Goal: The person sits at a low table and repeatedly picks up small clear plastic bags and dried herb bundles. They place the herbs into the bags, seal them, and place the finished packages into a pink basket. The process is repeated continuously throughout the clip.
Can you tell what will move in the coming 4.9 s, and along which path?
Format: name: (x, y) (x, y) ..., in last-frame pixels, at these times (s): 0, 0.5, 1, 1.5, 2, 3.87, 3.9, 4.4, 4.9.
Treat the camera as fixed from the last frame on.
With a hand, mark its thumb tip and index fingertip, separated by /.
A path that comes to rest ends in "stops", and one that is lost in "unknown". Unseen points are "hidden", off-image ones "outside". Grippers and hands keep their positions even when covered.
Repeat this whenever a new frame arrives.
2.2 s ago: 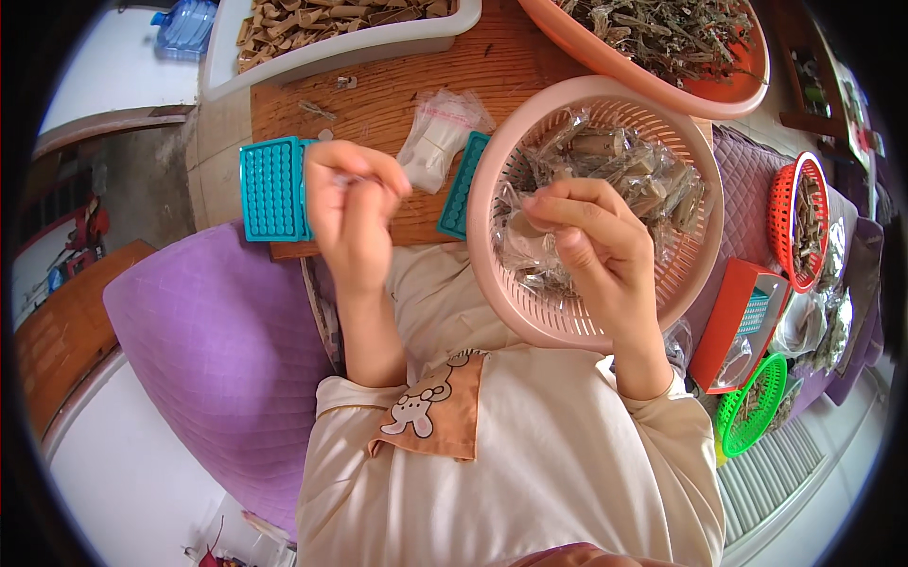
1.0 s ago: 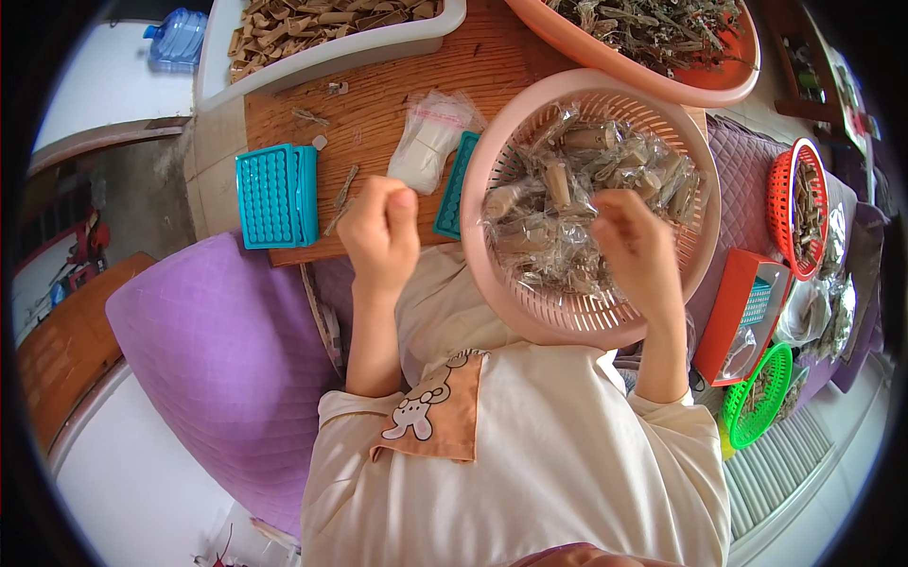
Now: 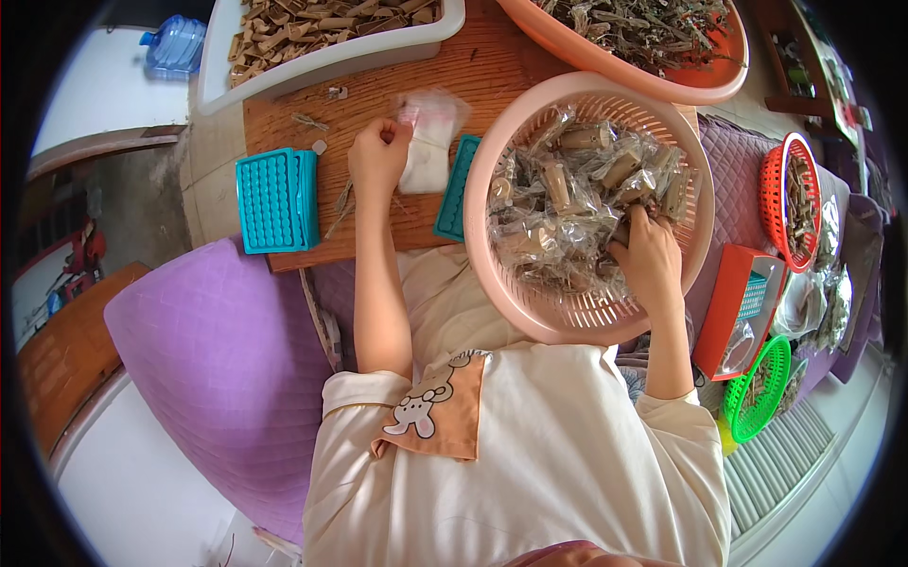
banded stack of clear plastic bags: (428, 145) (407, 122) (424, 142) stops
brown dried herb roll: (624, 231) (698, 224) (670, 171) (613, 164) (532, 200) (551, 252) (552, 257) (549, 255) (520, 233)
small clear plastic bag: (414, 116) (398, 118) (367, 113) (580, 296) (542, 242) (549, 257) (550, 260) (549, 275) (525, 226)
left hand: (404, 125)/(397, 134) (377, 117)/(376, 119) (368, 124)/(378, 128) (555, 283)/(555, 260) (507, 232)/(497, 199) (537, 276)/(529, 229) (538, 279)/(533, 233) (541, 275)/(558, 238) (497, 212)/(509, 180)
right hand: (620, 247)/(635, 221) (694, 231)/(685, 206) (696, 179)/(656, 135) (625, 176)/(594, 128) (543, 231)/(540, 163) (579, 254)/(578, 235) (578, 259)/(573, 240) (554, 237)/(552, 212) (534, 261)/(518, 189)

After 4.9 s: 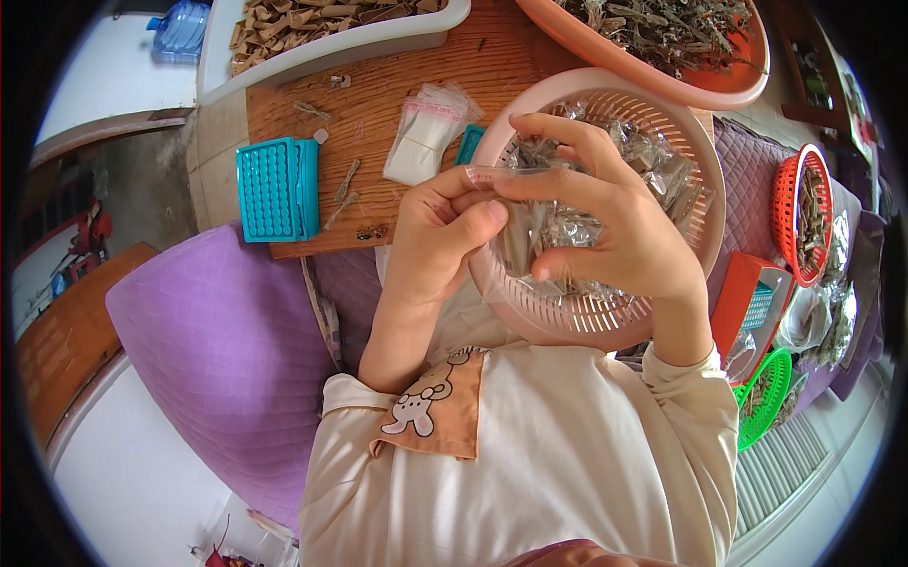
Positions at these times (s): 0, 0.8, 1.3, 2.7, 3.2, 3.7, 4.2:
banded stack of clear plastic bags: (424, 135) (424, 135) (424, 135) (424, 135) (430, 133) (430, 125) (417, 114)
brown dried herb roll: (516, 237) (518, 211) hidden (541, 274) hidden hidden hidden
small clear plastic bag: (522, 230) (524, 209) (523, 259) (542, 265) hidden hidden hidden
small clear plastic bag: hidden hidden hidden hidden hidden (405, 98) (372, 89)
left hand: (493, 214)/(508, 180) (494, 183)/(489, 152) (500, 209)/(511, 197) (486, 227)/(472, 211) (404, 118)/(383, 112) (394, 105)/(391, 118) (368, 102)/(366, 106)
right hand: (529, 267)/(515, 191) (540, 183)/(524, 166) (529, 237)/(516, 203) (569, 224)/(582, 258) (680, 213)/(678, 201) (654, 271)/(653, 255) (716, 244)/(726, 211)

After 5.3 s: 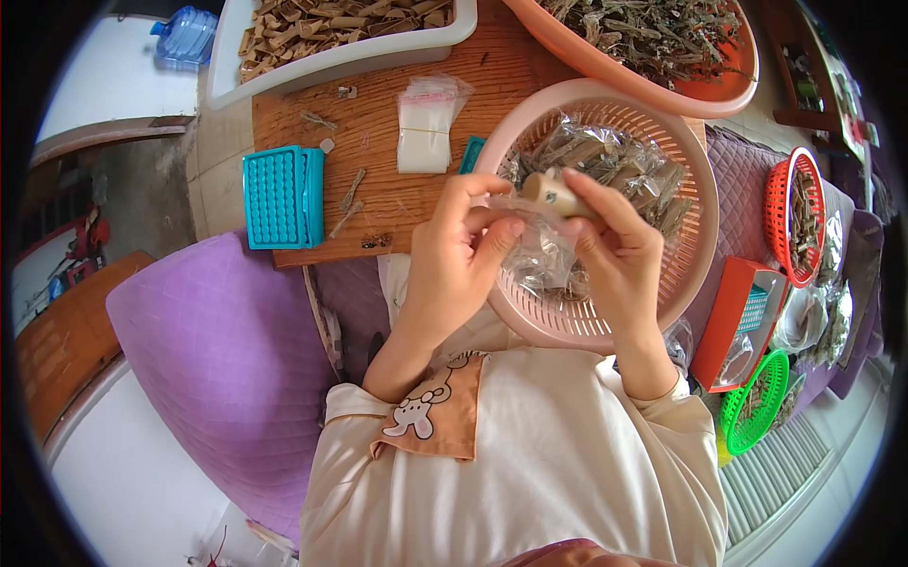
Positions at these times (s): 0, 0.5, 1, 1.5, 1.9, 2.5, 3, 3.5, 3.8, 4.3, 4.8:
brown dried herb roll: (556, 197) (619, 223) (553, 228) (542, 248) (516, 239) (527, 224) (530, 239) (533, 254) (535, 263) (548, 285) (554, 282)
small clear plastic bag: (536, 241) (535, 227) (517, 233) (529, 246) (532, 223) (539, 210) (529, 268) (538, 284) (528, 253) (547, 272) (566, 280)
left hand: (519, 217)/(503, 190) (522, 253)/(498, 195) (530, 258)/(510, 188) (533, 269)/(525, 191) (519, 226)/(501, 164) (523, 198)/(480, 151) (500, 207)/(511, 198) (513, 238)/(526, 219) (404, 157)/(406, 150) (534, 255)/(518, 242) (531, 234)/(527, 230)
right hand: (567, 221)/(566, 173) (624, 243)/(647, 209) (582, 241)/(578, 212) (563, 249)/(550, 222) (539, 248)/(541, 208) (551, 197)/(536, 181) (535, 253)/(533, 231) (535, 260)/(530, 233) (549, 263)/(542, 240) (578, 273)/(547, 249) (622, 220)/(612, 258)

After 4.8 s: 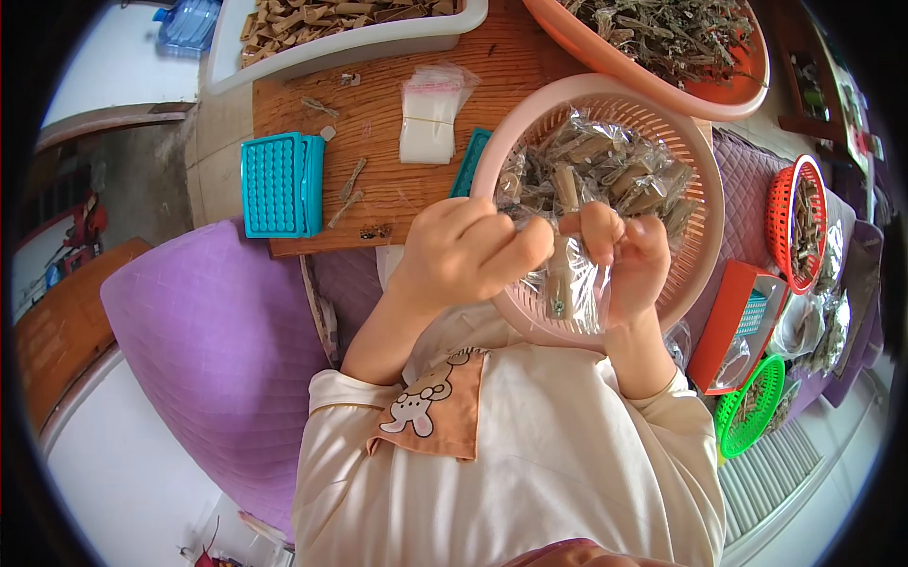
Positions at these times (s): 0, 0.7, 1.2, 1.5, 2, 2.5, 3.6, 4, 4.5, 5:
brown dried herb roll: hidden hidden hidden (678, 244) (612, 221) (610, 239) (587, 204) (568, 194) (590, 189) (597, 184)
small clear plastic bag: hidden hidden hidden hidden hidden hidden hidden hidden (422, 94) (390, 70)
left hand: (536, 229)/(533, 225) (482, 197)/(480, 237) (506, 190)/(521, 221) (527, 213)/(523, 236) (578, 254)/(557, 216) (575, 257)/(562, 247) (508, 209)/(512, 209) (519, 200)/(515, 208) (418, 104)/(401, 106) (402, 86)/(393, 78)
right hand: (629, 218)/(618, 256) (643, 246)/(640, 221) (620, 247)/(631, 217) (676, 255)/(670, 223) (612, 246)/(611, 199) (626, 247)/(604, 215) (582, 228)/(597, 187) (572, 214)/(569, 175) (594, 206)/(594, 171) (599, 200)/(598, 164)

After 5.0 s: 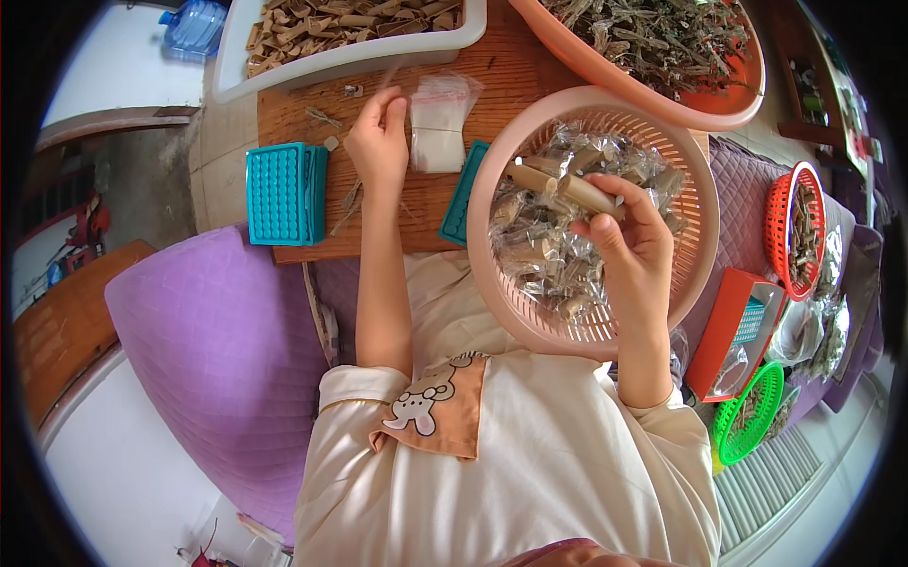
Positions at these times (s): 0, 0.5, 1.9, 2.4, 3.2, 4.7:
brown dried herb roll: (592, 197) (573, 199) (527, 225) (531, 218) (538, 208) hidden
small clear plastic bag: (393, 82) (492, 200) (531, 220) (517, 220) (548, 197) (535, 269)
left hand: (404, 98)/(396, 90) (475, 228)/(467, 181) (525, 250)/(514, 205) (530, 227)/(527, 202) (444, 179)/(465, 174) (559, 241)/(534, 201)
right hand: (593, 213)/(592, 177) (587, 225)/(610, 173) (537, 248)/(534, 204) (528, 256)/(537, 228) (560, 204)/(542, 170) (545, 232)/(538, 189)

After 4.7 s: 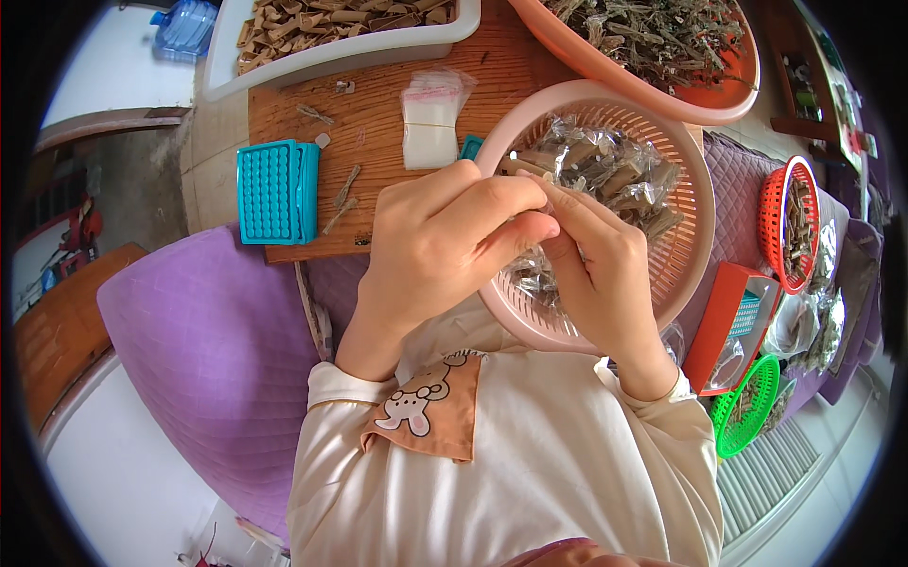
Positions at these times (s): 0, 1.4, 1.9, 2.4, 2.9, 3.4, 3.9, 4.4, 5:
brown dried herb roll: hidden (530, 236) (557, 242) (574, 263) (611, 217) (603, 120) stops
small clear plastic bag: (531, 265) (527, 231) (553, 236) (578, 263) (617, 218) (607, 116) stops
brown dried herb roll: hidden hidden hidden hidden hidden hidden hidden (681, 248) (634, 243)
small clear plastic bag: hidden hidden hidden hidden hidden hidden hidden (408, 87) (560, 239)
left hand: (556, 236)/(530, 195) (508, 170)/(495, 154) (495, 177)/(502, 178) (544, 215)/(529, 213) (75, 158)/(80, 161) (154, 141)/(157, 143) (408, 109)/(385, 105) (400, 97)/(395, 109) (537, 251)/(540, 195)
right hand: (541, 227)/(533, 184) (553, 226)/(533, 190) (580, 223)/(552, 185) (628, 206)/(600, 210) (660, 176)/(651, 203) (694, 205)/(684, 191) (626, 265)/(625, 254) (690, 247)/(683, 223) (664, 259)/(616, 216)

